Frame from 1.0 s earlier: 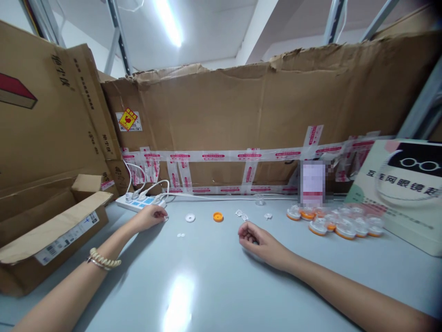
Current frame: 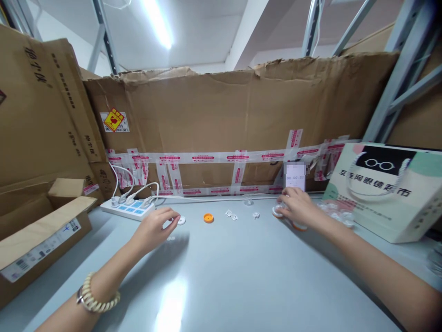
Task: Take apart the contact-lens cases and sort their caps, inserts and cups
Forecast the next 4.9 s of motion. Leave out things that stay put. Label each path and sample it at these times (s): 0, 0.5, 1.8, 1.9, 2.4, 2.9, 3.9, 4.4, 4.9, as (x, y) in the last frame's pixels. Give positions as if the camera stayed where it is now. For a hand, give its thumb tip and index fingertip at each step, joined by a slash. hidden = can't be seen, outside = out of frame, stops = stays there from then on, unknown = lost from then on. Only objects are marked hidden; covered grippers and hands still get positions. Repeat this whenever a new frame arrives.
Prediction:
orange lens-case cap: (278, 215) (230, 253) hidden hidden hidden hidden (228, 258) stops
clear lens-case cup: (280, 208) (235, 242) (227, 245) (226, 244) (227, 243) (227, 244) (244, 228) (263, 192) (257, 200)
left hand: (178, 217)/(182, 221) (209, 250)/(211, 240) (231, 259)/(223, 249) (231, 260)/(223, 249) (229, 256)/(227, 249) (231, 260)/(230, 251) (233, 265)/(233, 253) stops
right hand: (278, 208)/(279, 204) (235, 246)/(235, 240) (222, 255)/(231, 245) (222, 254)/(231, 245) (222, 253)/(232, 245) (225, 257)/(224, 243) (237, 230)/(244, 221) (260, 199)/(262, 188) (255, 204)/(256, 193)

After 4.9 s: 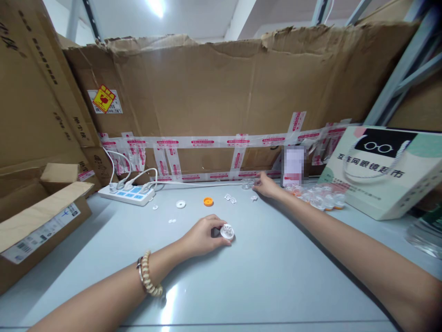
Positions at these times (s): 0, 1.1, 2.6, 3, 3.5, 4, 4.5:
white lens-holder stem: (228, 229) (227, 227) (226, 210) (229, 217) (228, 220) (222, 212) (213, 202)
white lens-basket lid: hidden hidden (228, 210) (230, 217) (230, 220) (231, 218) (239, 192)
left hand: (232, 244)/(231, 233) (232, 243)/(231, 234) (229, 215)/(230, 204) (226, 218)/(231, 217) (226, 222)/(229, 223) (227, 215)/(224, 212) (217, 205)/(216, 202)
right hand: (253, 188)/(254, 178) (228, 232)/(224, 232) (233, 207)/(223, 205) (228, 216)/(219, 215) (226, 218)/(224, 223) (230, 219)/(230, 219) (240, 191)/(241, 194)

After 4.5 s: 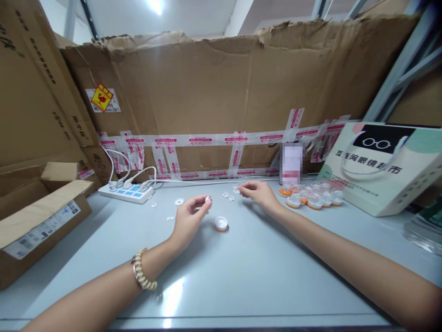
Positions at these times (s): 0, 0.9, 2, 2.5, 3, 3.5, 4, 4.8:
white lens-holder stem: (209, 199) (214, 202) (222, 212) (222, 213) (223, 215) (221, 210) (216, 207) (213, 198)
white lens-basket lid: (235, 189) (226, 194) stops
white lens-basket lid: hidden (215, 207) (222, 213) (223, 214) (224, 216) (222, 211) (223, 206) (232, 194)
left hand: (212, 201)/(211, 198) (214, 203)/(210, 202) (219, 215)/(222, 210) (218, 219)/(223, 212) (219, 218)/(224, 214) (221, 216)/(223, 210) (215, 210)/(218, 207) (214, 202)/(217, 197)
right hand: (236, 189)/(237, 191) (228, 190)/(228, 196) (221, 210)/(216, 209) (221, 214)/(215, 212) (221, 212)/(220, 213) (221, 210)/(223, 213) (221, 205)/(227, 208) (233, 194)/(231, 194)

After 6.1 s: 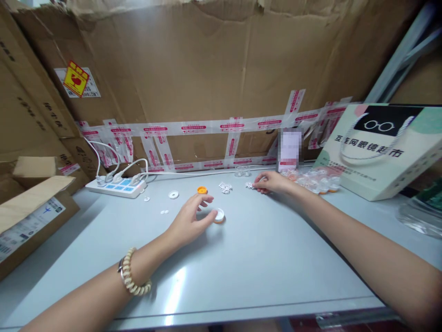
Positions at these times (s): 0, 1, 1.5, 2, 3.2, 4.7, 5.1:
white round cap insert: (219, 214) (218, 212) (212, 198) (205, 193) stops
tiny white gear: hidden hidden (216, 221) (216, 220) hidden hidden (166, 215)
left hand: (215, 212)/(214, 202) (220, 224)/(218, 217) (222, 229)/(221, 220) (221, 229)/(220, 219) (216, 220)/(218, 223) (208, 219)/(208, 220) (218, 217)/(220, 221)
right hand: (251, 186)/(256, 184) (219, 222)/(216, 214) (212, 204)/(210, 194) (205, 198)/(208, 191) (221, 229)/(219, 219) (220, 226)/(215, 218) (220, 225)/(217, 220)

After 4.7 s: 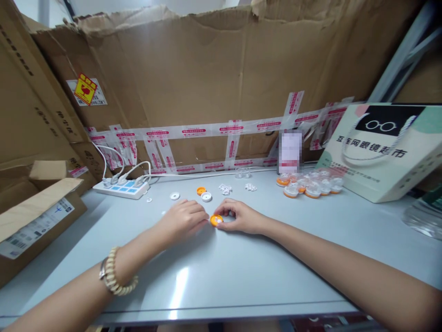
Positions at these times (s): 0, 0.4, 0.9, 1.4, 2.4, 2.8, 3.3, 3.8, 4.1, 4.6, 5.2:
tiny white gear: (219, 221) hidden hidden hidden hidden (168, 211) stops
left hand: (206, 219)/(206, 220) (217, 217)/(219, 222) (220, 218)/(219, 219) (186, 197)/(188, 200) (175, 211)/(178, 211) (213, 212)/(209, 215) (214, 213)/(210, 217) (214, 213)/(209, 216) (213, 212)/(210, 215) (145, 200)/(145, 202) (138, 214)/(139, 217)

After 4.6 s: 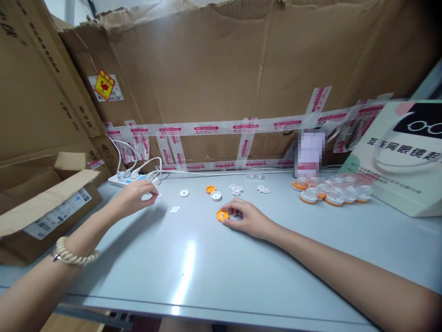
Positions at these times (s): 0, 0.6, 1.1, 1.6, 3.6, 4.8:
orange lens-case cap: (223, 216) (221, 216) (222, 215) (222, 215) (184, 192) (184, 192)
small white ring: (223, 216) (221, 216) (222, 216) (222, 215) (224, 217) (159, 195)
clear lens case with orange cap: (309, 196) (309, 196) (309, 196) (309, 196) (307, 197) (231, 214)
left hand: (156, 194)/(156, 197) (149, 208)/(149, 210) (204, 215)/(205, 207) (223, 220)/(221, 212) (222, 215)/(225, 218) (157, 194)/(158, 195)
right hand: (225, 221)/(220, 214) (223, 222)/(219, 214) (225, 223)/(219, 208) (226, 225)/(224, 205) (309, 197)/(308, 190) (232, 223)/(232, 214)

